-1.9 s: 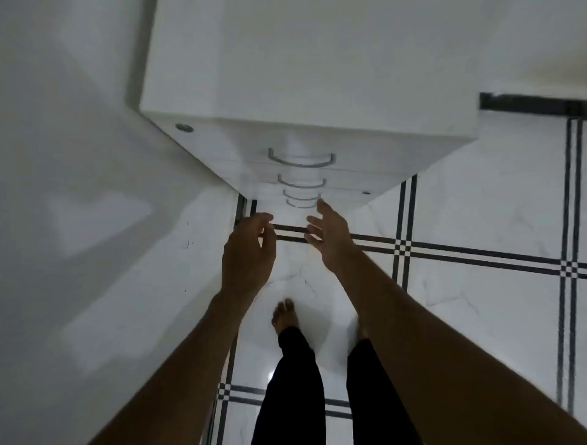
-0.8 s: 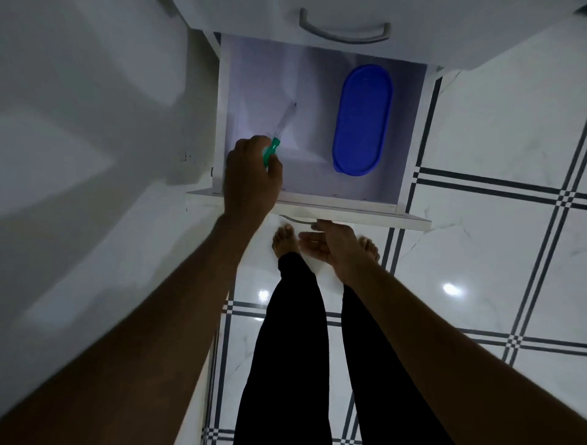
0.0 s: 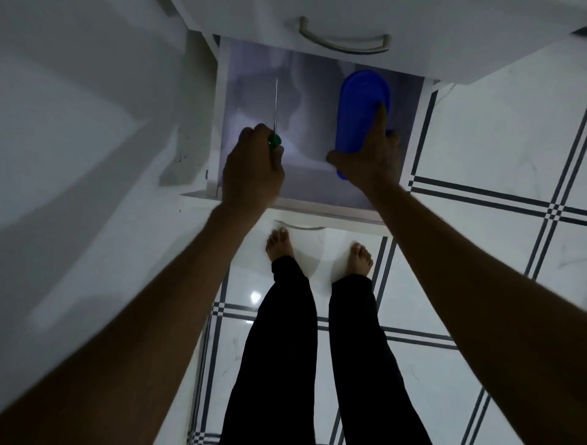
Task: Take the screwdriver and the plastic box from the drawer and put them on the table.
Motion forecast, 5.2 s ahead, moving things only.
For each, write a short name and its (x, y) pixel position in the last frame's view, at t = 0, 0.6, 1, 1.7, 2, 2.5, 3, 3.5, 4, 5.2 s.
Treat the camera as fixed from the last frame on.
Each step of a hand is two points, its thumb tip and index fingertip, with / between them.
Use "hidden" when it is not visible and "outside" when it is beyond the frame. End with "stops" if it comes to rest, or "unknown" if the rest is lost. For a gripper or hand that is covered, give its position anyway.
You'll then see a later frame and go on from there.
white drawer with metal handle: (310, 174) (310, 179) (318, 138) (325, 85) (325, 82) (325, 90) stops
green-handled screwdriver: (275, 134) (252, 207) (266, 160) (300, 104) (303, 100) (508, 240) outside outside outside outside
oval plastic box with blue lid: (362, 122) (374, 221) (389, 172) (402, 174) (408, 181) outside outside hidden outside outside
left hand: (278, 144)/(271, 139) (261, 213)/(260, 205) (270, 167)/(277, 161) (293, 117)/(299, 117) (294, 113)/(299, 112) (489, 254)/(479, 244) outside outside outside outside
right hand: (328, 157)/(381, 103) (321, 260)/(398, 201) (337, 218)/(412, 162) (356, 216)/(423, 163) (361, 221)/(431, 172) (563, 337)/outside outside unknown

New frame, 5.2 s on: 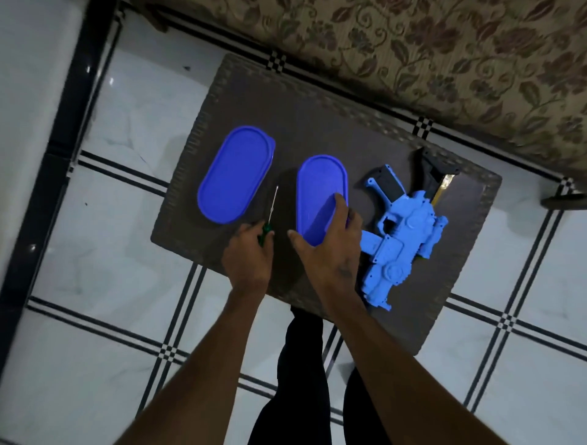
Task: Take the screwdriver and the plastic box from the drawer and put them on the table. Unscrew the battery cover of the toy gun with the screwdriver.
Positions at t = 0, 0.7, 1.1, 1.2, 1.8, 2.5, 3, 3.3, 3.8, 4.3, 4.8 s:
left hand: (269, 229)/(263, 224) (284, 259)/(269, 255) (537, 310)/(530, 329) outside outside outside outside (487, 263)/(455, 276) (339, 235)/(327, 249) (342, 244)/(329, 256) (353, 181)/(345, 204)
right hand: (291, 229)/(339, 194) (360, 247)/(372, 220) outside outside outside outside/(459, 93) (501, 128)/(398, 155) (347, 165)/(297, 193) (276, 207)/(259, 227) (284, 226)/(263, 248) (275, 158)/(239, 175)

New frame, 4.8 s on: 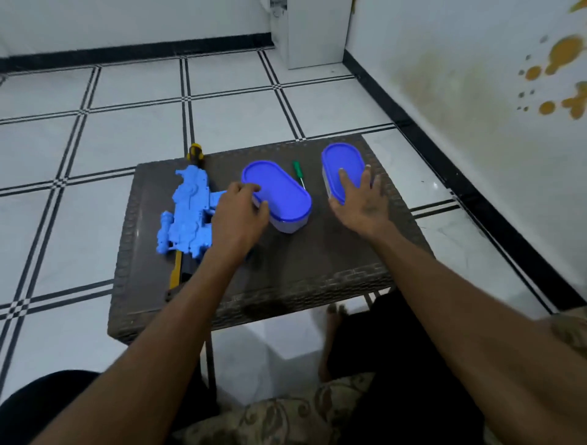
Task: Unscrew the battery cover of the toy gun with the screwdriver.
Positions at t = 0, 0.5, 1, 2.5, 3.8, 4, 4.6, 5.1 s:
green-handled screwdriver: (301, 176) (301, 176) (301, 176) hidden (260, 234) stops
oval plastic box with blue lid: (278, 194) (278, 194) (267, 187) (377, 209) stops
oval plastic box with blue lid: (345, 172) (343, 144) (343, 150) stops
blue toy gun: (191, 216) (191, 216) (191, 216) (201, 210) (202, 228) (202, 227) (217, 215) (217, 212)
left hand: (264, 199)/(258, 185) (266, 200)/(256, 184) (218, 243)/(203, 228) (214, 242)/(213, 224) (255, 260)/(223, 241) (253, 263)/(224, 239) (250, 257)/(233, 230) (254, 259)/(234, 228)
right hand: (331, 199)/(344, 170) (334, 165)/(346, 142) (263, 217)/(263, 179) (288, 170)/(290, 171) (259, 232)/(250, 206) (261, 231)/(252, 205) (259, 226)/(245, 203) (251, 220)/(247, 208)

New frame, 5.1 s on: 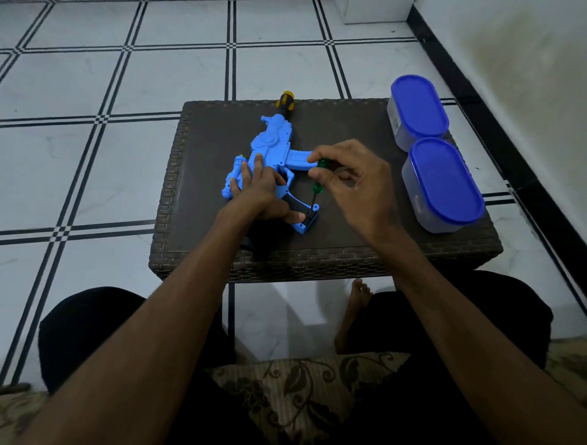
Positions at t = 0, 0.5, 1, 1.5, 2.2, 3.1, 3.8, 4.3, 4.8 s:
right hand: (315, 169)/(313, 156) (307, 173)/(306, 161) (306, 174)/(305, 160) (308, 171)/(307, 158) (319, 172)/(307, 149) (315, 171)/(308, 145) (308, 174)/(302, 152) (307, 176)/(303, 159) (306, 181)/(304, 157)

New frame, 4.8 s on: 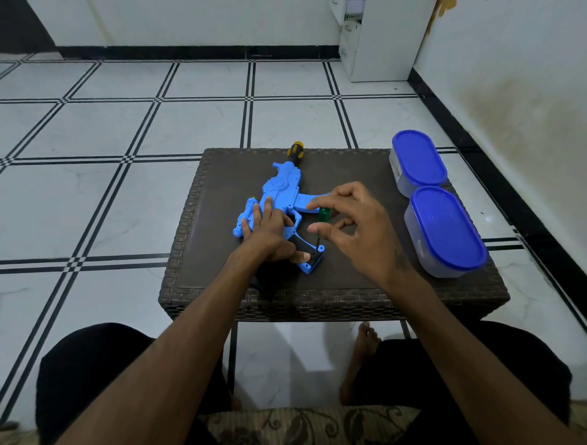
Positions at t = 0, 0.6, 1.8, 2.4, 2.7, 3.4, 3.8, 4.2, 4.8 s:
right hand: (311, 225)/(310, 203) (315, 221)/(318, 207) (325, 218)/(315, 197) (321, 222)/(316, 199) (323, 220)/(319, 200) (318, 217)/(312, 202) (313, 224)/(315, 207) stops

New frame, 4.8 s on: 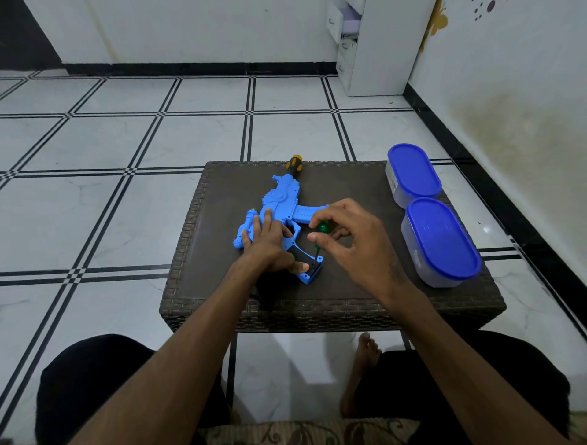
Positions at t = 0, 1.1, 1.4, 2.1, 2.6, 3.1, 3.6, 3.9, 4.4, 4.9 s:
green-handled screwdriver: (319, 239) (332, 230) (364, 208) (363, 224) (353, 231) (341, 247) stops
blue toy gun: (277, 211) (277, 212) (277, 211) (277, 211) (269, 215) (254, 219) stops
black battery cover: (305, 261) (305, 261) (305, 261) (305, 261) (305, 261) (289, 262) (290, 262) (296, 265) (313, 260) (334, 265)
left hand: (305, 267)/(290, 236) (305, 268)/(290, 236) (305, 267)/(290, 236) (304, 267)/(289, 234) (291, 273)/(281, 236) (278, 266)/(269, 238) stops
right hand: (311, 235)/(310, 222) (334, 218)/(331, 201) (368, 200)/(372, 179) (370, 232)/(368, 225) (341, 245)/(342, 243) (282, 255)/(307, 263) (282, 254)/(305, 261) (278, 262)/(299, 260) (311, 255)/(320, 248) (333, 271)/(333, 261)

